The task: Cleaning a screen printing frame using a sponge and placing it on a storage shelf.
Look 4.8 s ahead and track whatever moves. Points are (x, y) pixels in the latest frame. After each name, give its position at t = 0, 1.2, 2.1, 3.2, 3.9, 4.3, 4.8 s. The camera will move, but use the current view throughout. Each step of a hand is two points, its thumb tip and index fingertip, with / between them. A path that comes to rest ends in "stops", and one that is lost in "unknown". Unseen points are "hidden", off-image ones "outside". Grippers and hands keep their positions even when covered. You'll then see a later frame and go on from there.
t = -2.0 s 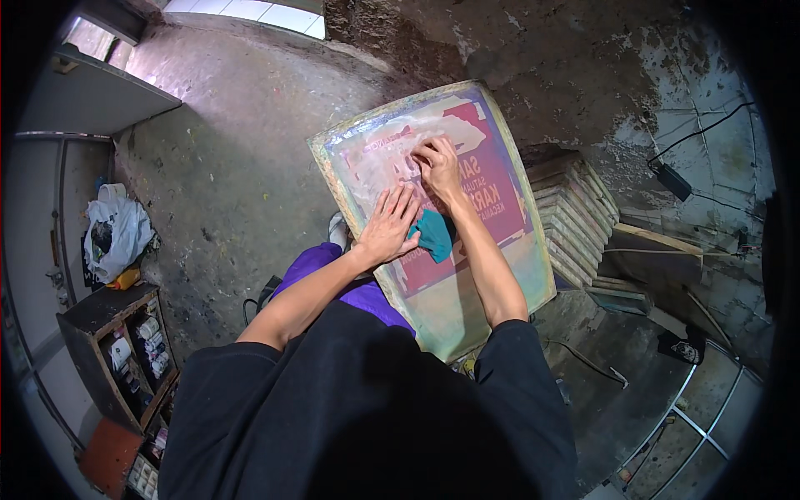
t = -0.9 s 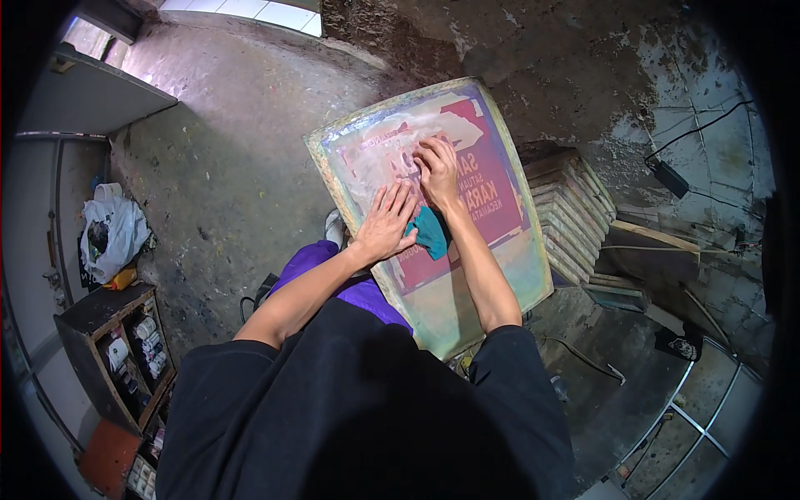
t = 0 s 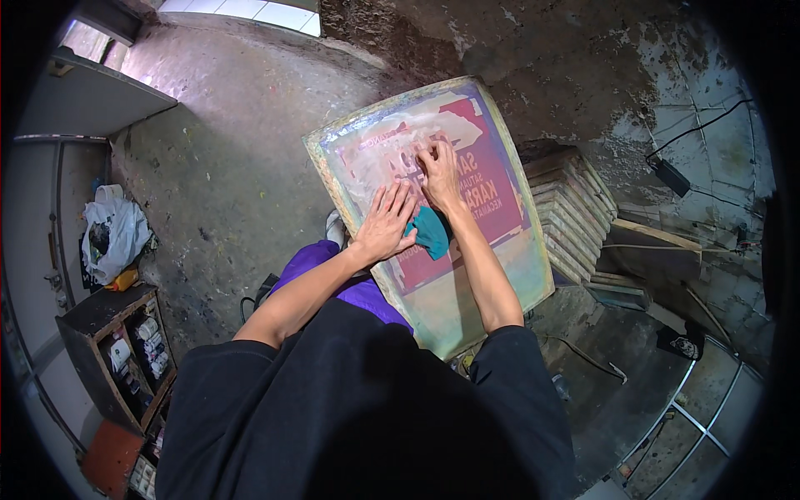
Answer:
teal scouring sponge: (429, 231) (429, 231) (429, 232) (415, 169) (426, 177) (428, 179) (426, 170)
right hand: (424, 163)/(421, 156) (411, 144)/(401, 128) (436, 193)/(438, 177) (411, 185)/(416, 162) (416, 199)/(412, 175) (414, 197)/(413, 173) (416, 192)/(411, 168)

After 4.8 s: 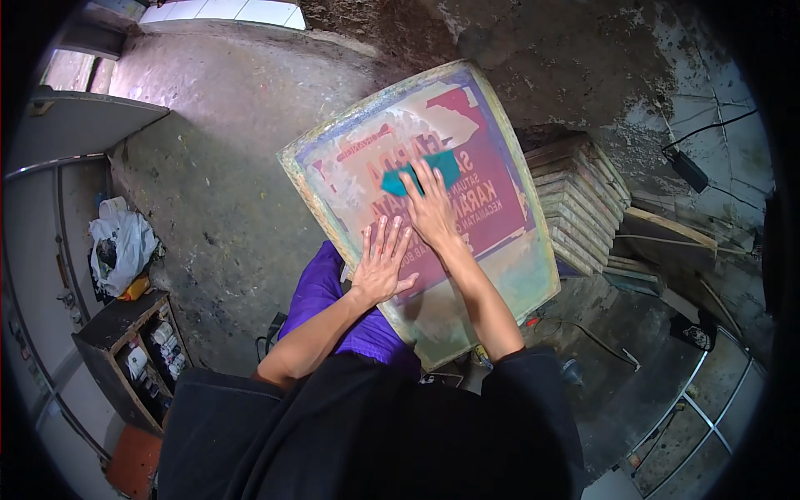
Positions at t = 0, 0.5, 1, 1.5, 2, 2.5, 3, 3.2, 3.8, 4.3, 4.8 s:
teal scouring sponge: (420, 174) (412, 149) (414, 146) (422, 172) (430, 171) (417, 157) (421, 155) (413, 183) (415, 186) (416, 170) (415, 190)
left hand: (416, 277)/(408, 229) (415, 273)/(408, 227) (416, 272)/(408, 226) (414, 264)/(396, 219) (413, 258)/(387, 217) (413, 259)/(389, 217) unknown
right hand: (411, 197)/(404, 172) (405, 178)/(395, 155) (410, 176)/(400, 156) (417, 188)/(406, 167) (416, 188)/(411, 168) (408, 177)/(400, 158) (411, 181)/(404, 161) (404, 202)/(396, 183) (402, 201)/(398, 179) (409, 193)/(400, 171) (405, 211)/(395, 191)

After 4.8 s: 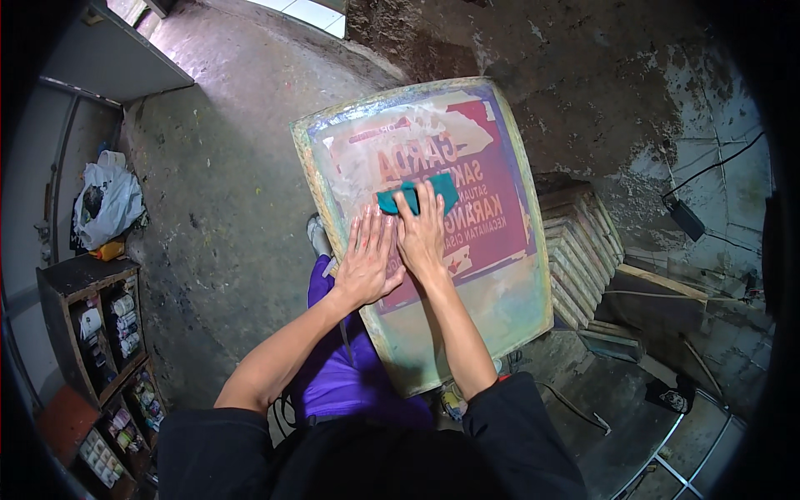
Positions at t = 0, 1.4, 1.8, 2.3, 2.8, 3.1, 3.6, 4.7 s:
teal scouring sponge: (418, 196) (423, 193) (425, 178) (392, 137) (434, 112) (350, 136) (385, 149) (528, 207)
right hand: (404, 217)/(398, 192) (408, 206)/(401, 181) (400, 208)/(393, 183) (385, 156)/(383, 133) (413, 131)/(412, 105) (358, 156)/(345, 130) (390, 171)/(379, 142) (471, 219)/(490, 197)

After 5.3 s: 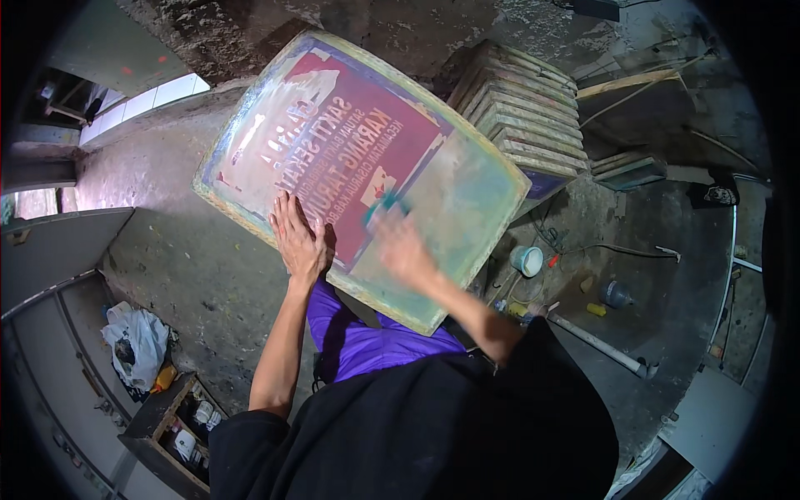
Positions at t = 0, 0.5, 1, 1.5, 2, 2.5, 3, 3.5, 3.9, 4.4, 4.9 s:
teal scouring sponge: (386, 211) (397, 171) (398, 175) (396, 163) (394, 160) (387, 208) (393, 190) (408, 187) (406, 198) (382, 233) (383, 206)
right hand: (388, 246)/(383, 218) (388, 204)/(388, 176) (386, 198)/(387, 172) (381, 191)/(384, 164) (378, 196)/(379, 171) (381, 227)/(381, 202) (385, 216)/(382, 193) (394, 226)/(390, 201) (392, 234)/(391, 208) (379, 256)/(375, 229) (375, 233)/(369, 207)

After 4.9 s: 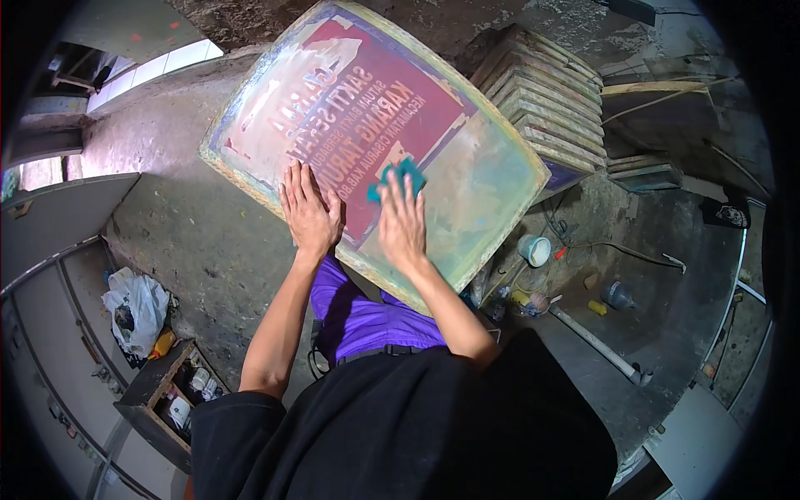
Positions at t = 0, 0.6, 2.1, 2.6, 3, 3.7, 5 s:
teal scouring sponge: (396, 181) (374, 185) (475, 107) (474, 100) (475, 99) (478, 104) (461, 109)
right hand: (386, 209)/(382, 181) (374, 210)/(366, 181) (462, 131)/(461, 105) (463, 131)/(460, 104) (460, 132)/(461, 105) (459, 130)/(461, 105) (443, 130)/(453, 104)

